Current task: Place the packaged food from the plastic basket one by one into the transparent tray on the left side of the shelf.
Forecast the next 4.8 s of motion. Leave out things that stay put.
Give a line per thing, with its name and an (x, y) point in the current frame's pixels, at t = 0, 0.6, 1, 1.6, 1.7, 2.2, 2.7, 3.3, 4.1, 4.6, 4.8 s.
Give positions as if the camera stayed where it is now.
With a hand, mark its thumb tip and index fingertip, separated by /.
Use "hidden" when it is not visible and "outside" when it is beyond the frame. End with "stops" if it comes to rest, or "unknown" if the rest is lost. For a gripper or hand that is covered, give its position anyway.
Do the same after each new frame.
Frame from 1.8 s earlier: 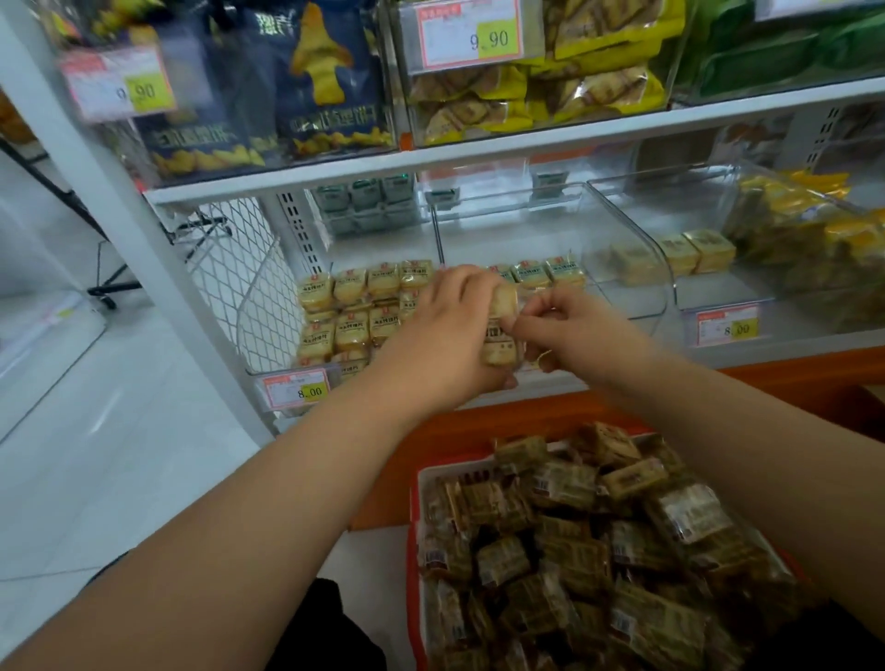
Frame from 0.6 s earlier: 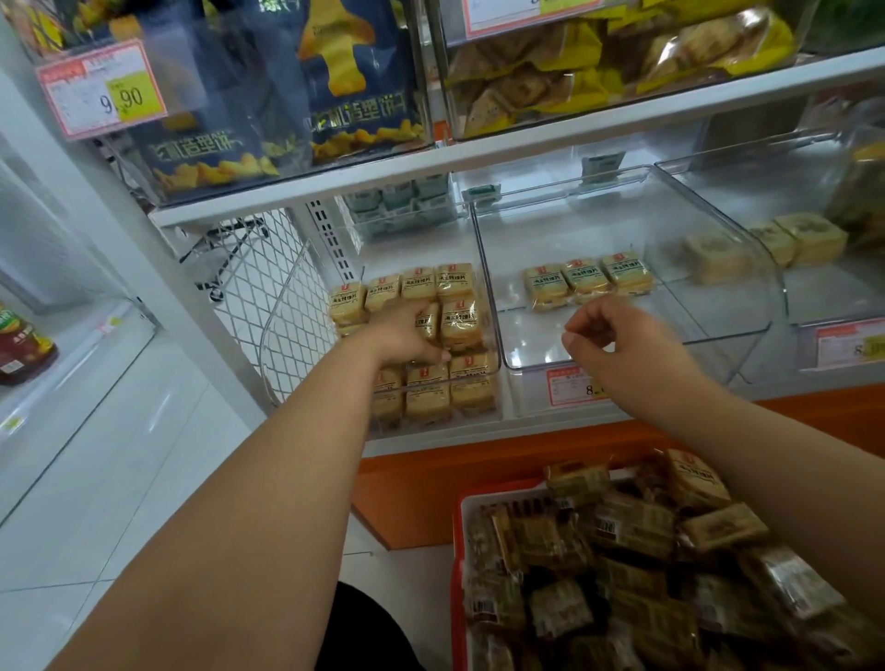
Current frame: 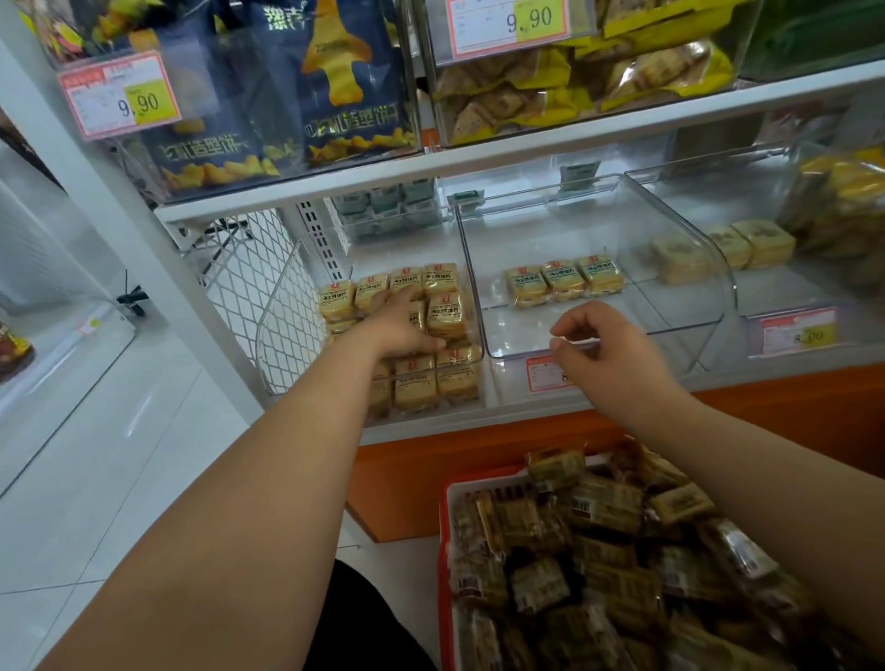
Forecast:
wrapped yellow cracker packet: hidden hidden hidden (520, 465) (515, 452) (488, 457) (390, 315) (363, 323) (371, 320) (366, 327) (365, 330)
left hand: (445, 345)/(414, 284) (559, 451)/(550, 405) (547, 507)/(544, 485) (512, 504)/(516, 460) (504, 493)/(509, 450) (492, 449)/(473, 374) (408, 368)/(390, 275) (356, 353)/(370, 293) (404, 336)/(383, 304) (408, 327)/(382, 298) (498, 407)/(489, 362)
right hand: (547, 337)/(552, 333) (614, 559)/(625, 545) (610, 571)/(599, 554) (570, 429)/(545, 388) (564, 406)/(536, 393) (496, 431)/(494, 418) (454, 337)/(469, 318) (502, 324)/(508, 306) (492, 357)/(497, 360) (527, 392)/(517, 359) (562, 533)/(558, 513)

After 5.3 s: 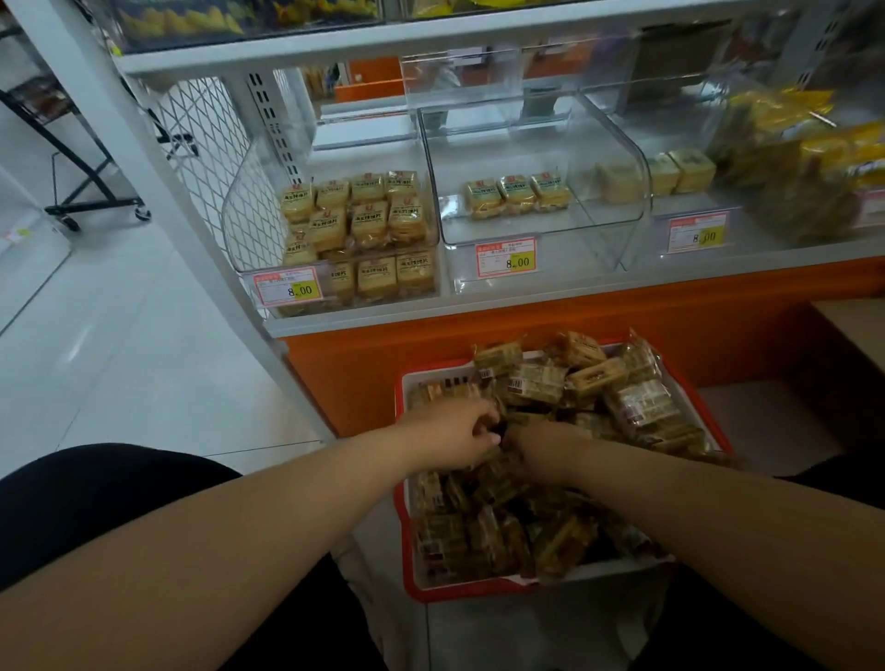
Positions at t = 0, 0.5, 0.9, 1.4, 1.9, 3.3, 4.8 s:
wrapped yellow cracker packet: hidden (461, 356) (454, 313) (424, 256) (329, 166) (303, 212) (293, 229)
left hand: (498, 434)/(500, 417) (452, 331)/(465, 352) (435, 317)/(436, 293) (448, 301)/(414, 213) (348, 209)/(323, 139) (332, 260)/(319, 206) (404, 218)/(394, 231)
right hand: (503, 463)/(509, 446) (490, 355)/(469, 335) (474, 309)/(483, 291) (429, 287)/(449, 261) (418, 179)/(431, 159) (444, 202)/(447, 209) (475, 252)/(475, 253)

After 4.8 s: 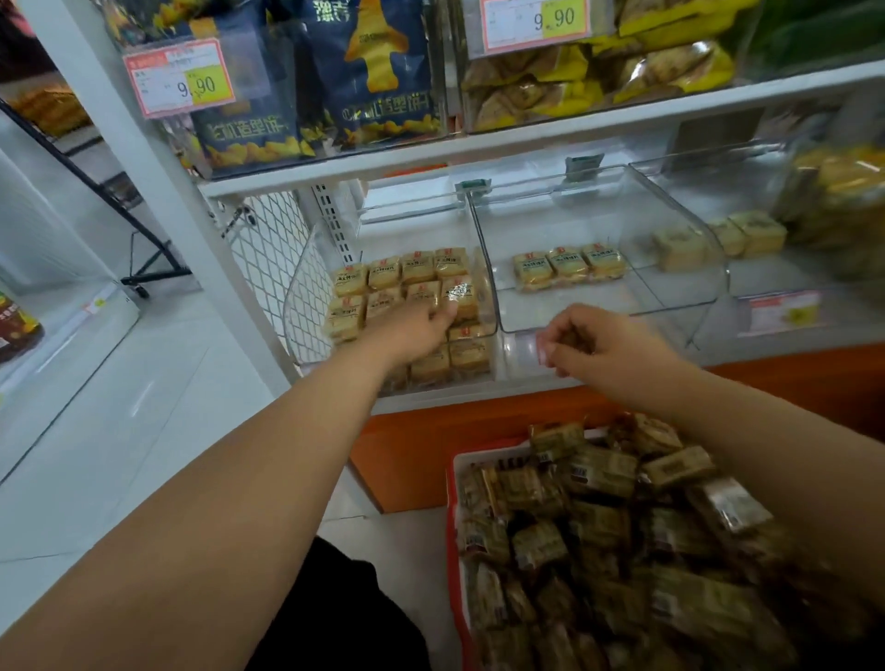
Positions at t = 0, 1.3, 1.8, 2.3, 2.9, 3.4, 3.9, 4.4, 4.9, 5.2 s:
wrapped yellow cracker packet: hidden (600, 406) (448, 283) (468, 314) (470, 324) stops
wrapped yellow cracker packet: hidden hidden hidden hidden hidden hidden (641, 421) (589, 376) (495, 311) (416, 311)
left hand: (457, 303)/(445, 311) (635, 472)/(575, 337) (455, 322)/(439, 253) (473, 336)/(477, 295) (469, 338)/(479, 309) (495, 313)/(485, 305) (565, 402)/(566, 391) (575, 377)/(571, 369) (505, 357)/(505, 257) (416, 341)/(420, 296)
right hand: (539, 347)/(539, 347) (598, 378)/(567, 392) (580, 317)/(565, 308) (585, 325)/(581, 317) (601, 353)/(597, 352) (623, 459)/(609, 426) (642, 419)/(644, 401) (603, 352)/(597, 338) (527, 311)/(545, 297) (563, 304)/(574, 294)

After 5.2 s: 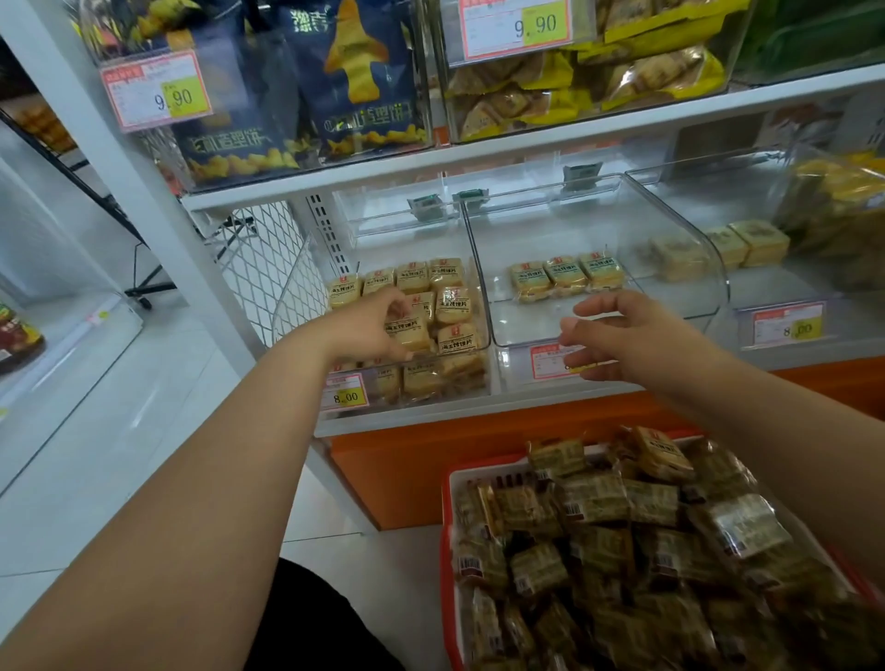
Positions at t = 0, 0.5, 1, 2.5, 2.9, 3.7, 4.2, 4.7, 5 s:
wrapped yellow cracker packet: (408, 327) (417, 348) stops
wrapped yellow cracker packet: hidden hidden hidden (578, 508) (547, 455) (357, 316) (368, 355) (380, 357) (376, 358)
left hand: (409, 357)/(414, 310) (412, 354)/(421, 344) (424, 322)/(428, 328) (561, 500)/(573, 457) (560, 516)/(534, 367) (370, 359)/(365, 279) (365, 373)/(381, 325) (385, 355)/(395, 336) (395, 345)/(384, 330)
right hand: (557, 321)/(570, 310) (562, 328)/(572, 317) (544, 415)/(548, 405) (589, 443)/(565, 483) (561, 416)/(549, 420) (553, 319)/(540, 334) (562, 337)/(543, 348) (549, 350)/(542, 365) (563, 432)/(561, 426)

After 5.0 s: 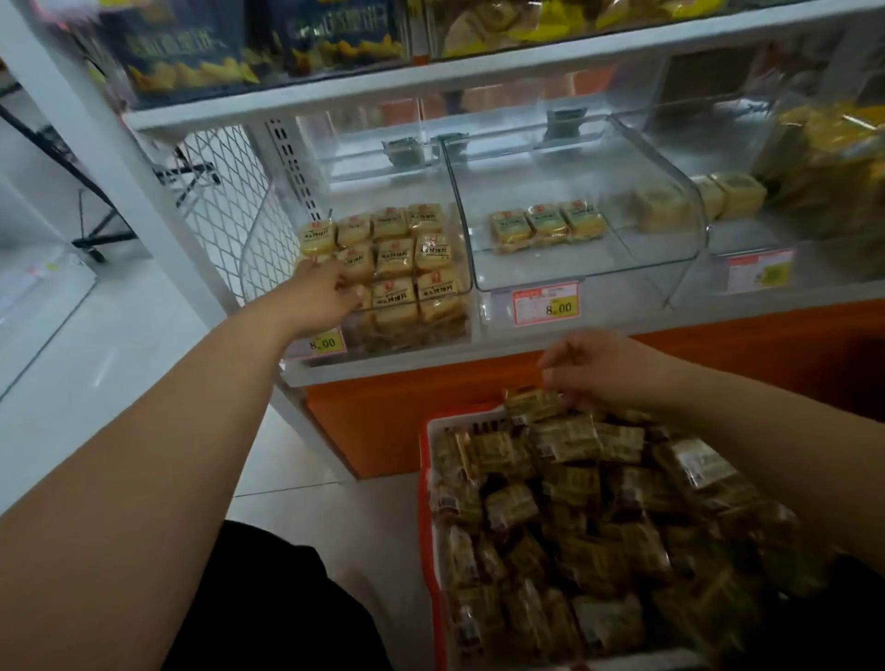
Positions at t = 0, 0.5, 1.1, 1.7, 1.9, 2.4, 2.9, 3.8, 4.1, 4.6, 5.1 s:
wrapped yellow cracker packet: hidden hidden (525, 387) (479, 371) (459, 369) (318, 259) (290, 285) hidden hidden (305, 306) (305, 306)
left hand: (370, 290)/(359, 276) (520, 419)/(518, 400) (474, 361)/(473, 348) (461, 337)/(472, 346) (453, 326)/(455, 344) (255, 214)/(278, 242) (232, 283)/(255, 282) (318, 287)/(315, 291) (321, 299)/(310, 301) (493, 499)/(486, 503) (479, 450)/(481, 493)
right hand: (539, 374)/(537, 369) (568, 473)/(553, 423) (526, 363)/(513, 380) (514, 319)/(506, 318) (448, 438)/(452, 318) (324, 289)/(332, 231) (292, 319)/(291, 288) (349, 289)/(347, 281) (453, 326)/(445, 320) (498, 610)/(520, 558) (511, 476)/(515, 465)

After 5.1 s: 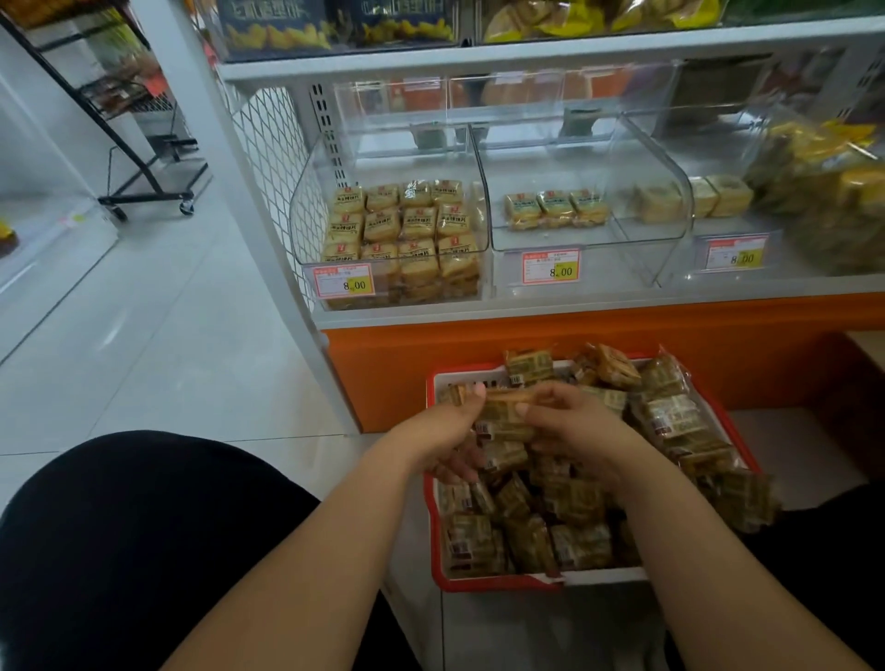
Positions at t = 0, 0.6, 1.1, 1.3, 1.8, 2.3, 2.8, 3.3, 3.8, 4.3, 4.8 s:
wrapped yellow cracker packet: (506, 412) (505, 371) (506, 258) (499, 218) (440, 168) (452, 175) stops
wrapped yellow cracker packet: hidden hidden hidden hidden hidden hidden hidden hidden hidden (522, 367) (541, 289)
left hand: (484, 384)/(481, 428) (495, 376)/(495, 350) (527, 314)/(499, 210) (513, 264)/(502, 188) (447, 194)/(431, 145) (457, 194)/(437, 180) (442, 196)/(425, 176) (502, 379)/(503, 359) (510, 412)/(505, 403) (500, 382)/(524, 353) (527, 312)/(544, 276)
right hand: (510, 405)/(513, 400) (504, 366)/(500, 357) (507, 264)/(500, 270) (506, 220)/(503, 237) (535, 241)/(541, 247) (532, 241)/(538, 260) (546, 253)/(547, 241) (560, 365)/(559, 361) (547, 375)/(545, 376) (546, 349)/(549, 350) (555, 277)/(554, 272)

